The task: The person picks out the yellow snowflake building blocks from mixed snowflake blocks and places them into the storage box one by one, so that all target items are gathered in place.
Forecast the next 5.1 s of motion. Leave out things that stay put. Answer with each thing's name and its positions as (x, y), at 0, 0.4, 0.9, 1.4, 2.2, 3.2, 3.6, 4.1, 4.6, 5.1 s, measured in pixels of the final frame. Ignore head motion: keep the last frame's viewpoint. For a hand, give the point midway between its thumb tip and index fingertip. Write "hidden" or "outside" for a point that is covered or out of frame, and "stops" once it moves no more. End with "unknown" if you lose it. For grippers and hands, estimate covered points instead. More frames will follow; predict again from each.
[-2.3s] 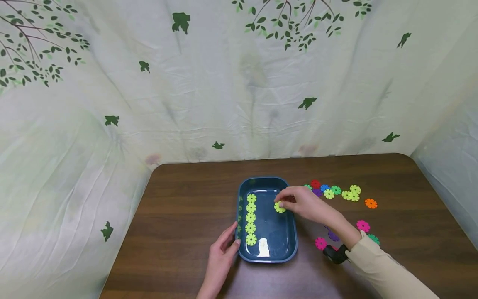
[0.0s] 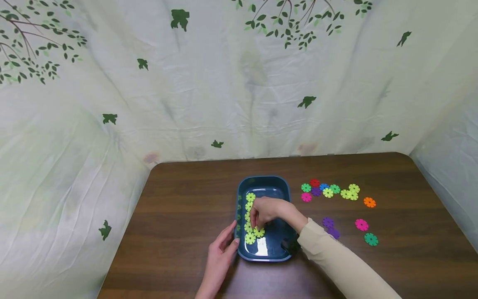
right hand: (248, 228) (250, 230) (250, 229) (249, 220) (253, 212) (291, 206) (311, 203) (323, 194) (321, 192) (317, 196)

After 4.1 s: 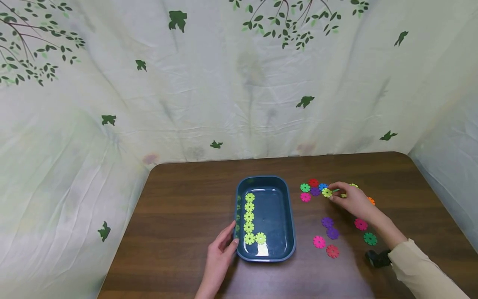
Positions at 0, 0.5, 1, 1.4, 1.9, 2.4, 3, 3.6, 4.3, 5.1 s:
yellow snowflake block: (327, 193) (326, 194) (324, 197) (323, 201) (323, 202) (324, 202) (322, 205) (316, 201) (309, 197) (295, 192)
right hand: (322, 194) (320, 191) (316, 196) (314, 201) (316, 203) (317, 203) (314, 203) (310, 200) (302, 195) (289, 191)

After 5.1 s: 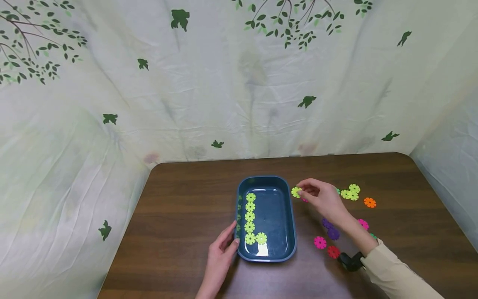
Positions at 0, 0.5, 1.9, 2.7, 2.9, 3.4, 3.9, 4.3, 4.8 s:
yellow snowflake block: (297, 192) (286, 195) (266, 203) (263, 213) (263, 216) (259, 220) (260, 223) stops
right hand: (291, 191) (280, 194) (258, 202) (254, 211) (253, 212) (250, 217) (250, 220) stops

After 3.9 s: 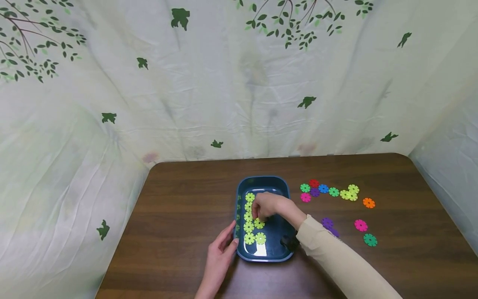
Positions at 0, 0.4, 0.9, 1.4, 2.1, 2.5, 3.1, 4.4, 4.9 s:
right hand: (249, 220) (250, 220) (249, 221) (249, 219) (248, 214) (251, 213) (260, 211) (306, 199) (332, 192)

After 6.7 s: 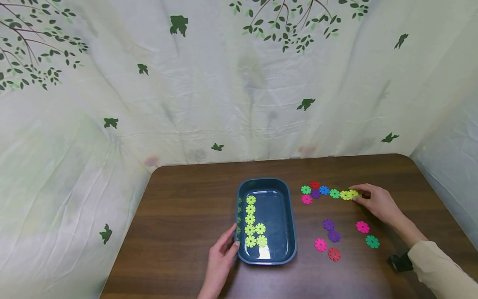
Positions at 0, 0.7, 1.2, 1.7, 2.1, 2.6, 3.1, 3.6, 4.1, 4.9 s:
yellow snowflake block: (353, 194) (347, 195) (336, 197) (324, 199) (314, 199) (302, 201) (291, 201) (279, 203) (265, 207) (259, 212)
right hand: (344, 194) (341, 194) (330, 195) (318, 197) (308, 197) (296, 199) (286, 200) (274, 202) (260, 204) (251, 210)

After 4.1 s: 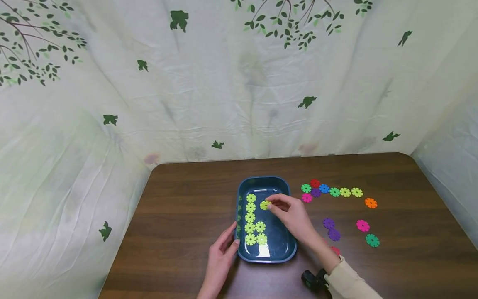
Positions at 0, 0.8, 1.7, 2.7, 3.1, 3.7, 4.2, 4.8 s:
yellow snowflake block: (265, 205) (259, 210) (260, 215) stops
right hand: (260, 203) (251, 208) (251, 211) (251, 212) (249, 207) (247, 197) (261, 196) (284, 202)

